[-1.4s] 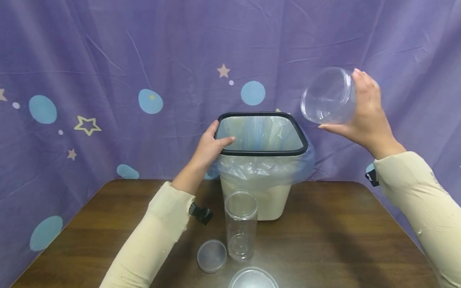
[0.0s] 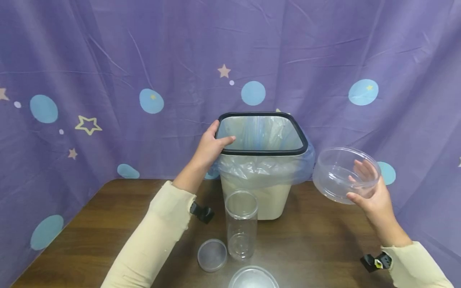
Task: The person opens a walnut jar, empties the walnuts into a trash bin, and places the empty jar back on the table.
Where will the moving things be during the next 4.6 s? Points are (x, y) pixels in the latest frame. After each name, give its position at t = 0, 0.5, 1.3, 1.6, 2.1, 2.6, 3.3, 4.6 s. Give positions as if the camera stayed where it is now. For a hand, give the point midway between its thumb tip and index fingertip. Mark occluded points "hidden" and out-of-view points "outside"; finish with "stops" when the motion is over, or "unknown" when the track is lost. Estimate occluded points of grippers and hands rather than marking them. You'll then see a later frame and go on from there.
wide clear plastic jar: (346, 175) (335, 200) (309, 228) (303, 240) (299, 250) (296, 250) (294, 250) (289, 249)
right hand: (348, 176) (337, 198) (316, 220) (309, 230) (305, 241) (303, 242) (300, 244) unknown

